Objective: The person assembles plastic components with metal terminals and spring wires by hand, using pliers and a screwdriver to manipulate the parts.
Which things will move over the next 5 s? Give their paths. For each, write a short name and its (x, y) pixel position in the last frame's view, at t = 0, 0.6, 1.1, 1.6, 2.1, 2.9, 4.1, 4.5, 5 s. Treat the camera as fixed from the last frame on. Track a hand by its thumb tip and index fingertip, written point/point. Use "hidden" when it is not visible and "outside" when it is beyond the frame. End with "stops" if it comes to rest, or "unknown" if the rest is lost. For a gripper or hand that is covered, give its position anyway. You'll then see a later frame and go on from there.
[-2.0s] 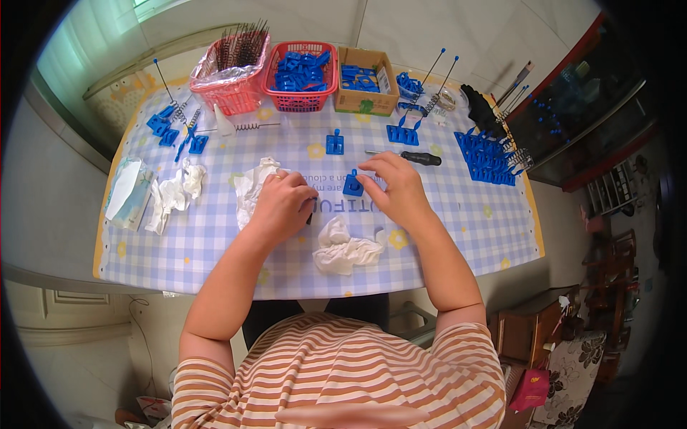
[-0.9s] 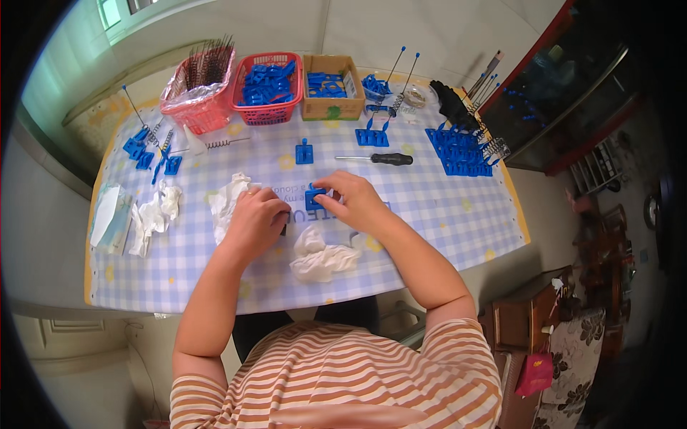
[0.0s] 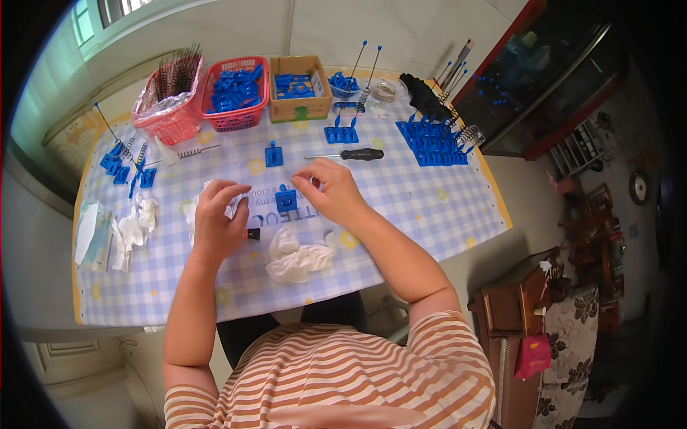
spring wire on blue base: hidden hidden hidden hidden hidden (409, 101) (349, 176) (348, 175) (357, 181)
left hand: (244, 203)/(249, 190) (236, 192)/(241, 182) (238, 194)/(243, 186) (238, 196)/(244, 186) (240, 195)/(246, 187) (243, 195)/(248, 186) (325, 220)/(328, 213) (326, 220)/(327, 212) (328, 227)/(329, 221)
right hand: (296, 183)/(298, 181) (329, 171)/(331, 163) (386, 177)/(389, 176) (394, 160)/(398, 151) (404, 103)/(434, 101) (412, 90)/(414, 96) (347, 181)/(341, 176) (344, 182)/(340, 176) (414, 134)/(402, 114)

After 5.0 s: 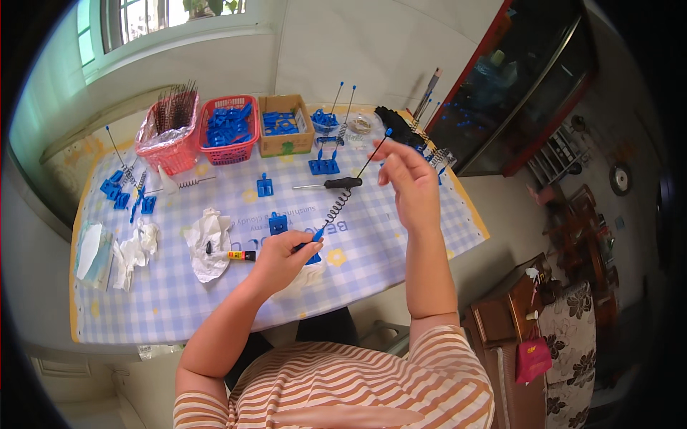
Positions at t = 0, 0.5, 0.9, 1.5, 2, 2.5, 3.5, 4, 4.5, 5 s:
spring wire on blue base: (339, 204) (341, 203) (335, 201) (354, 193) (382, 131) (383, 135) (388, 131) stops
left hand: (317, 246)/(317, 242) (318, 247)/(318, 242) (315, 245)/(316, 242) (317, 246)/(315, 230) (316, 250)/(318, 236) (318, 253)/(320, 239) (334, 254)/(336, 244) (411, 89)/(403, 83) (420, 100)/(411, 93) (422, 77)/(413, 73)
right hand: (384, 159)/(374, 143) (394, 131)/(386, 130) (382, 146)/(373, 139) (332, 213)/(331, 213) (373, 138)/(376, 142) (377, 140)/(382, 144) (421, 185)/(420, 185) (422, 189)/(420, 189) (420, 196)/(417, 197) (423, 195)/(419, 195)

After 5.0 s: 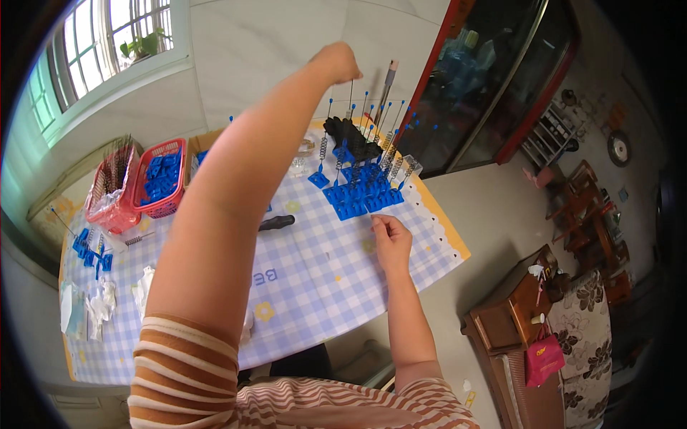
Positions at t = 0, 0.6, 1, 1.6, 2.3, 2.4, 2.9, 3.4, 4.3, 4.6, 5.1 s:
spring wire on blue base: (346, 133) (330, 34) (271, 247) (265, 254) (263, 247) (264, 247) (265, 263) (264, 262) (287, 253) (287, 211) (315, 126)
left hand: (357, 76)/(347, 74) outside (299, 133)/(299, 95) (270, 295)/(273, 272) (264, 292)/(271, 283) (265, 291)/(271, 283) (270, 301)/(275, 294) (270, 298)/(275, 288) (284, 294)/(257, 245) (288, 294)/(266, 236) (254, 289)/(237, 243)
right hand: (375, 220)/(373, 219) (400, 198)/(397, 192) (271, 214)/(266, 190) (256, 239)/(250, 225) (250, 254)/(255, 255) (251, 254)/(254, 252) (293, 181)/(286, 167) (276, 172)/(274, 168) (288, 208)/(295, 209) (293, 145)/(303, 159) (327, 70)/(333, 79)

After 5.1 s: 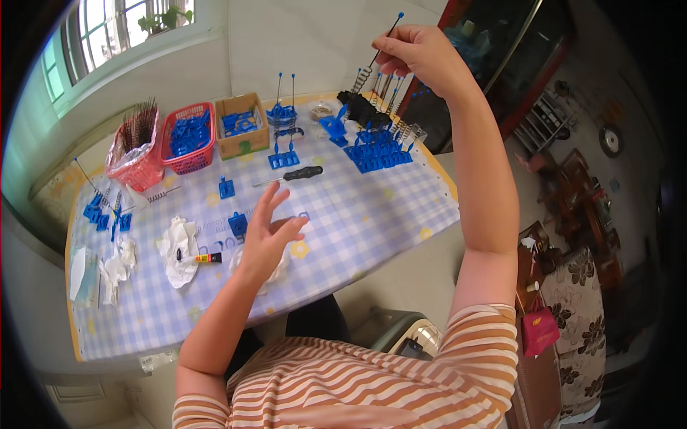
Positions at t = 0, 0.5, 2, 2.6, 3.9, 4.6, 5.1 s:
spring wire on blue base: (361, 82) (404, 27) (363, 103) (363, 107) (362, 112) stops
left hand: (298, 220)/(277, 184) (297, 243)/(295, 218) (303, 251)/(301, 226) unknown
right hand: (375, 42)/(375, 49) outside/(423, 5) (368, 66)/(371, 66) (369, 72)/(373, 75) (369, 77)/(373, 79) (372, 72)/(374, 80) (375, 67)/(383, 71)

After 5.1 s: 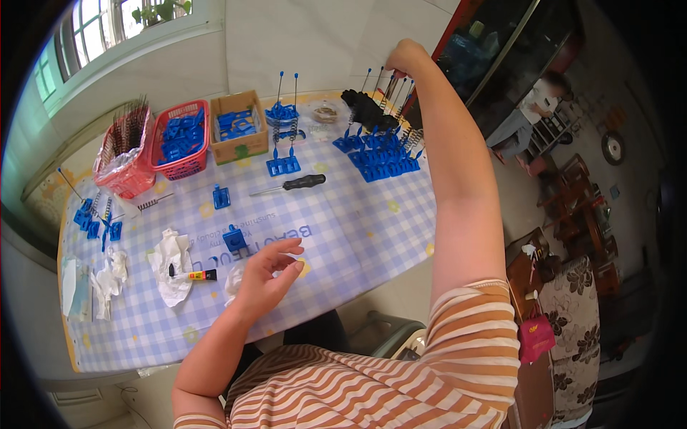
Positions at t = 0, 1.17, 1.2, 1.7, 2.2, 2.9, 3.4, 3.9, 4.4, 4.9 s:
spring wire on blue base: hidden (382, 109) (383, 109) (400, 46) (398, 53) (288, 192) (289, 196) (293, 197) (292, 209) (299, 197)
left hand: (299, 266)/(298, 241) (304, 270)/(304, 251) (303, 270)/(304, 251) (301, 267)/(303, 248) (305, 235)/(287, 193) (294, 250)/(302, 235) (293, 253)/(300, 236) (293, 255)/(300, 241) (295, 256)/(301, 241) (302, 247)/(308, 233)
right hand: (386, 67)/(394, 72) (390, 76)/(397, 74) (391, 75)/(398, 73) (424, 4)/(430, 6) outside (297, 201)/(281, 167) (283, 198)/(274, 182) (296, 173)/(287, 148) (312, 79)/(296, 88) (326, 72)/(313, 75)

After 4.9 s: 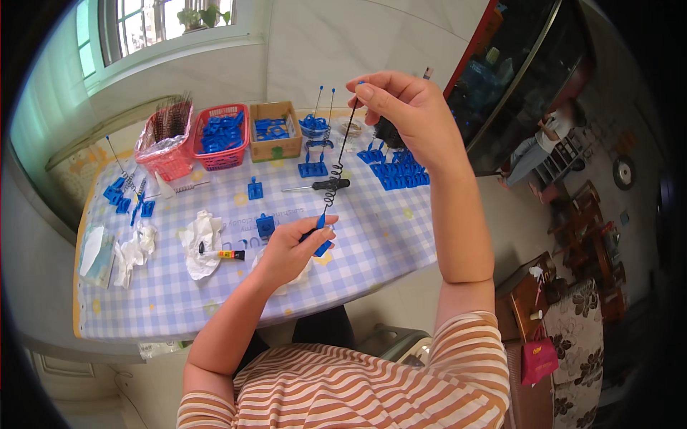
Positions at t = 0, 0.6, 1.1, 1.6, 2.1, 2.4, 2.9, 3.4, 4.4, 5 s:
spring wire on blue base: (333, 184) (439, 54) (428, 56) (411, 108) (399, 124) (397, 129) stops
left hand: (328, 233)/(333, 223) (333, 248)/(329, 221) (335, 260)/(338, 239) (338, 264)/(342, 245) stops
right hand: (364, 87)/(354, 89) outside (456, 20)/(455, 24) (428, 68)/(429, 70) (415, 83)/(417, 83) (415, 89)/(417, 88) (415, 92)/(422, 97) (414, 95)/(418, 95) (433, 93)/(444, 99) (434, 104)/(438, 104)

